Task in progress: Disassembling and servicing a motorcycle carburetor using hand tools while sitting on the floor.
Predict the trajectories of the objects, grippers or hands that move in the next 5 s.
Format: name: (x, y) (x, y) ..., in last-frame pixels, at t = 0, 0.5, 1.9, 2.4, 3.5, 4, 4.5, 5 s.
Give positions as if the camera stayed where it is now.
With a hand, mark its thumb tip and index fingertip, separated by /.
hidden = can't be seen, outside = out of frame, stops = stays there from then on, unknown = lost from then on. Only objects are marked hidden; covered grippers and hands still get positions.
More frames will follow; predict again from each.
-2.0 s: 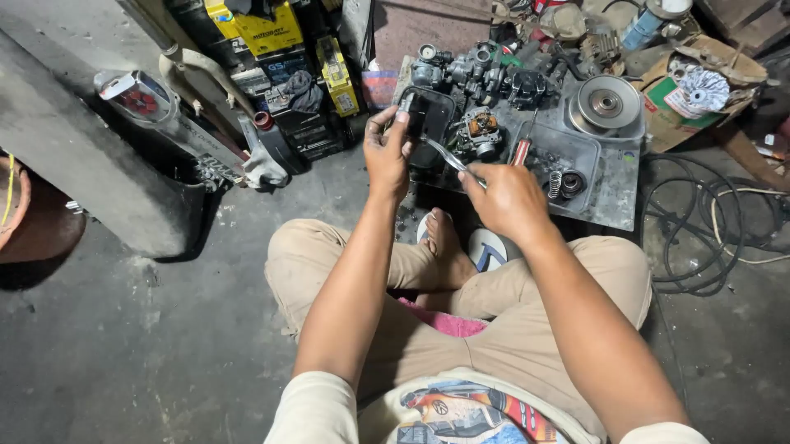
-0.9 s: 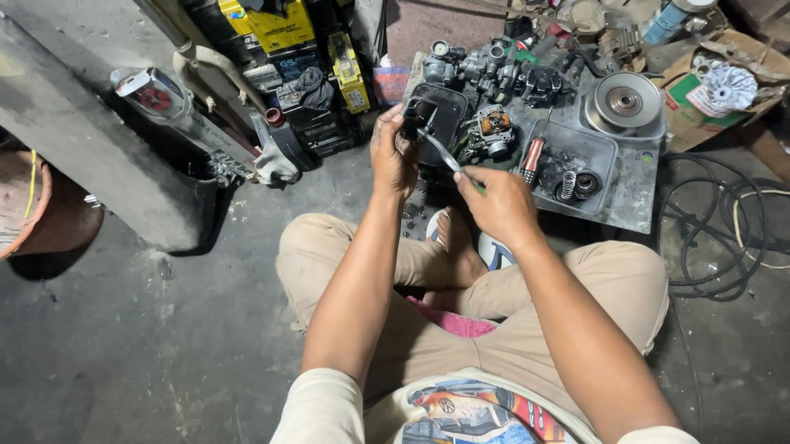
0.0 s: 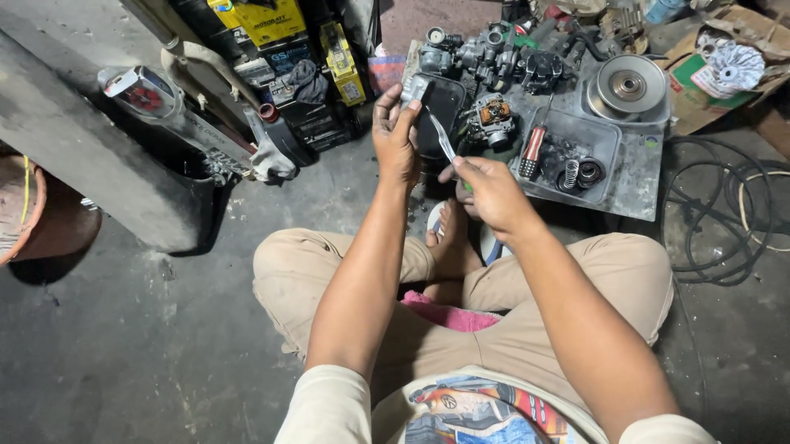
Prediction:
metal carburetor float bowl: (413, 96) (412, 95) (424, 118) (412, 111) (407, 83) (406, 72) (408, 78) (406, 80)
green-handled toothbrush: (448, 148) (461, 133) (460, 149) (497, 141) (474, 125) (467, 125) (457, 142) (480, 126)
left hand: (415, 102)/(397, 87) (421, 114)/(406, 86) (402, 107)/(417, 78) (388, 97)/(407, 97) (385, 77)/(400, 89) (400, 78)/(400, 65) (389, 82)/(399, 70) (381, 82)/(400, 75)
right hand: (459, 160)/(444, 177) (472, 151)/(471, 148) (473, 176)/(477, 170) (498, 157)/(501, 147) (486, 141)/(488, 128) (478, 146)/(482, 131) (465, 156)/(469, 150) (492, 144)/(493, 141)

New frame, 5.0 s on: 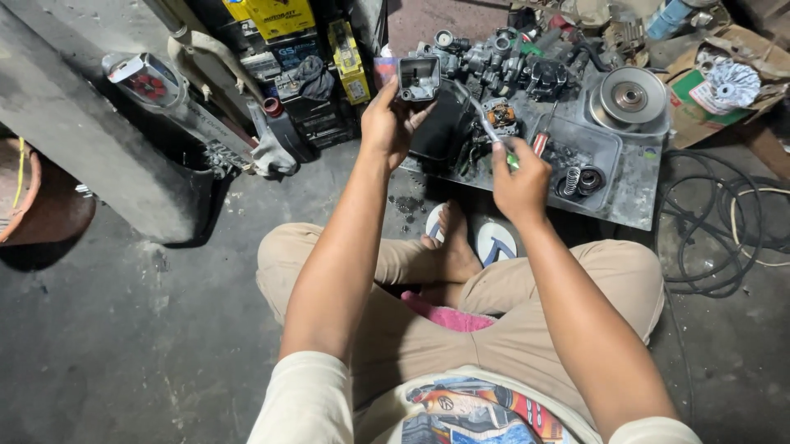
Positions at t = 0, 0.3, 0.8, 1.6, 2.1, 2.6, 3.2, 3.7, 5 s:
metal carburetor float bowl: (418, 79) (432, 75) (422, 85) (422, 106) (424, 98) (431, 89) (423, 85) (427, 92) (437, 88)
green-handled toothbrush: (489, 128) (488, 119) (483, 118) (474, 111) (476, 129) (467, 136) (467, 131) (468, 129) (501, 117)
left hand: (393, 79)/(413, 74) (408, 78)/(423, 71) (402, 80)/(406, 76) (418, 86)/(414, 95) (409, 84)/(415, 92) (411, 85)/(421, 82) (403, 78)/(411, 77) (404, 85)/(406, 76) (411, 83)/(432, 88)
right hand: (500, 146)/(501, 143) (500, 141)/(504, 126) (492, 137)/(496, 130) (497, 128)/(496, 115) (493, 147)/(494, 143) (481, 160)/(477, 159) (478, 156)/(484, 147) (480, 151)/(487, 147) (508, 139)/(510, 132)

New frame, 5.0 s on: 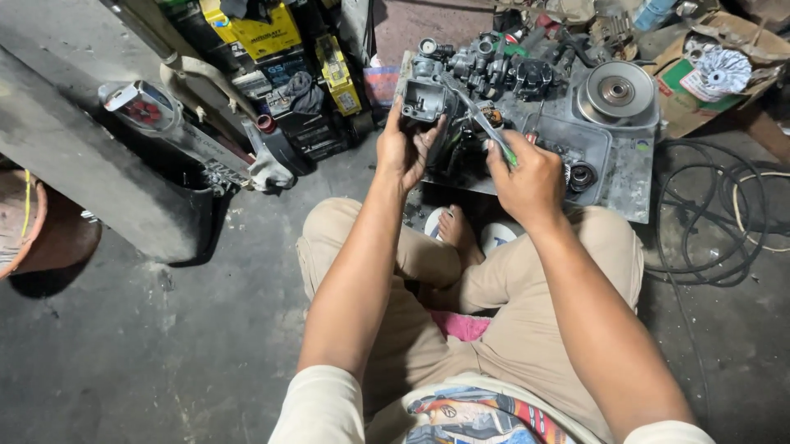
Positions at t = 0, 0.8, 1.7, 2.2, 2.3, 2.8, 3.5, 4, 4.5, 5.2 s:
metal carburetor float bowl: (423, 100) (424, 98) (415, 104) (430, 123) (432, 123) (426, 120) (449, 113) (479, 129) (509, 110) (541, 98)
green-handled toothbrush: (486, 126) (481, 116) (485, 126) (452, 154) (452, 157) (439, 168) (448, 171) stops
left hand: (397, 97)/(418, 100) (401, 89)/(420, 96) (401, 96)/(404, 105) (440, 145)/(419, 105) (437, 151)/(415, 108) (435, 143)/(411, 99) (449, 141)/(416, 73) (474, 158)/(459, 80) (507, 145)/(510, 66) (481, 152)/(445, 99)
right hand: (494, 147)/(496, 140) (496, 140)/(488, 141) (498, 149)/(496, 149) (458, 172)/(459, 168) (456, 172)/(457, 168) (450, 181)/(465, 169) (486, 143)/(490, 120) (491, 160)/(484, 97) (519, 145)/(514, 76) (574, 94)/(549, 67)

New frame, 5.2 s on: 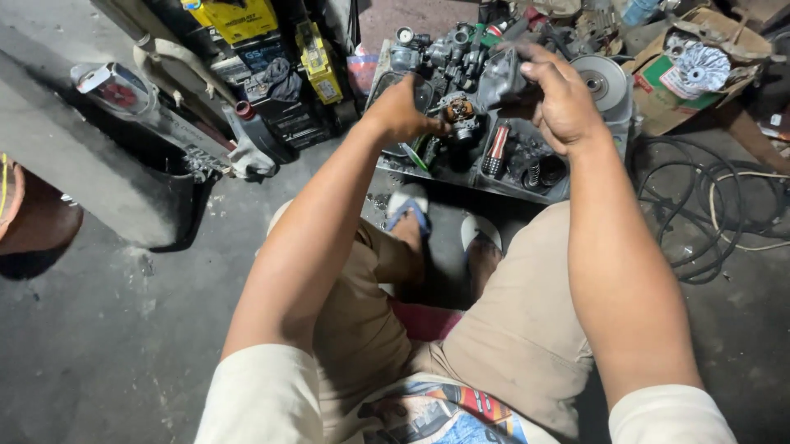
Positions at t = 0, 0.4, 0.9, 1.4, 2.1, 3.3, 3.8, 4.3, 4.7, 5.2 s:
metal carburetor float bowl: (500, 78) (505, 72) (472, 98) (468, 109) (467, 110) (465, 115) (462, 109) (488, 59) (483, 57) (481, 42)
carburetor body with orange float: (459, 118) (459, 118) (459, 118) (459, 118) (459, 118) (457, 120) (457, 113) (460, 39) (450, 31) (477, 58)
left hand: (448, 135)/(415, 82) (429, 111)/(412, 87) (436, 86)/(431, 77) (434, 81)/(428, 71) (435, 84)/(429, 71) (431, 85)/(426, 71) (431, 87)/(420, 73) (472, 75)/(420, 38) (481, 71)/(426, 23) (457, 31)/(468, 48)
right hand: (531, 73)/(507, 47) (526, 59)/(515, 53) (464, 111)/(487, 92) (461, 127)/(485, 99) (461, 129)/(482, 89) (470, 149)/(464, 93) (469, 139)/(467, 89) (471, 83)/(495, 13) (456, 79)/(496, 12) (458, 90)/outside

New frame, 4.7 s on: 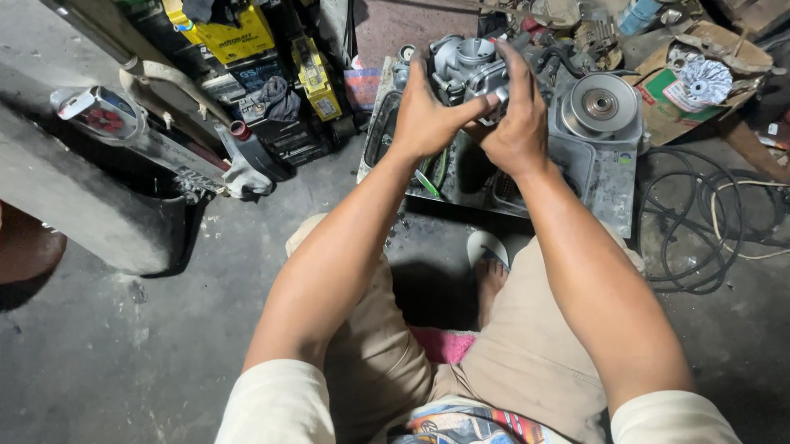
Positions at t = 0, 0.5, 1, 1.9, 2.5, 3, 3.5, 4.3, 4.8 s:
metal carburetor float bowl: (489, 86) (488, 72) (519, 81) (550, 96) (558, 87) (561, 90) (561, 86) (557, 86) (550, 81)
carburetor body with orange float: (462, 68) (489, 96) (509, 107) (538, 120) (547, 115) (551, 116) (549, 113) (545, 113) (540, 108)
left hand: (487, 100)/(430, 52) (463, 62)/(472, 76) (499, 65)/(511, 93) (536, 80)/(539, 94) (539, 75)/(550, 94) (542, 76)/(552, 95) (541, 71)/(551, 89) (539, 71)/(546, 89) (533, 66)/(537, 83)
right hand: (462, 107)/(503, 44) (464, 119)/(544, 30) (591, 97)/(595, 88) (544, 179)/(542, 167) (561, 174)/(562, 162) (561, 177)/(567, 167) (550, 177)/(553, 172) (528, 170)/(521, 154) (537, 161)/(536, 154)

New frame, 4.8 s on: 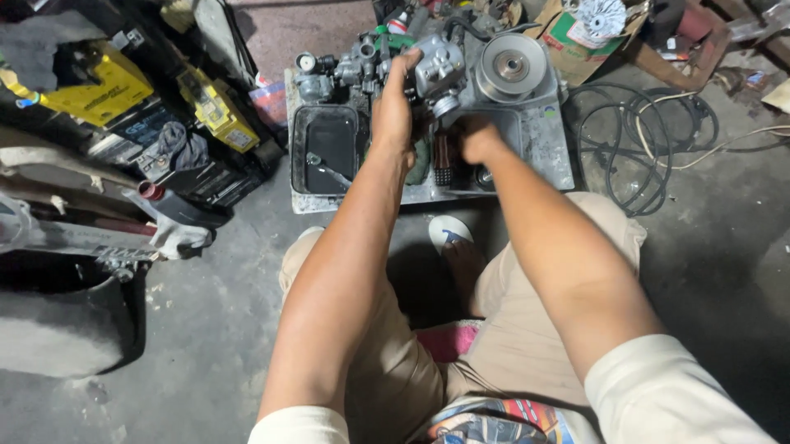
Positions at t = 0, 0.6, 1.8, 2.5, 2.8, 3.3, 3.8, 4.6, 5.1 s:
metal carburetor float bowl: (437, 65) (394, 54) (382, 55) (380, 57) (381, 56) (363, 58) (354, 59) (364, 57) (362, 58)
carburetor body with orange float: (437, 95) (401, 87) (388, 90) (387, 93) (386, 91) (368, 90) (361, 90) (370, 87) (368, 89)
small screws: hidden (447, 125) hidden hidden hidden (409, 66) (396, 64) stops
left hand: (412, 57)/(428, 68) (361, 52)/(391, 57) (352, 52)/(379, 55) (347, 55)/(374, 57) (346, 53)/(380, 67) (328, 58)/(364, 75) (329, 62)/(359, 78) (343, 60)/(322, 97) (336, 61)/(331, 101)
right hand: (461, 136)/(459, 129) (461, 111)/(455, 111) (471, 139)/(468, 133) (461, 148)/(464, 147) (474, 142)/(474, 141) (416, 72)/(410, 49) (402, 85)/(410, 27) (401, 82)/(397, 62) (399, 76)/(394, 59)

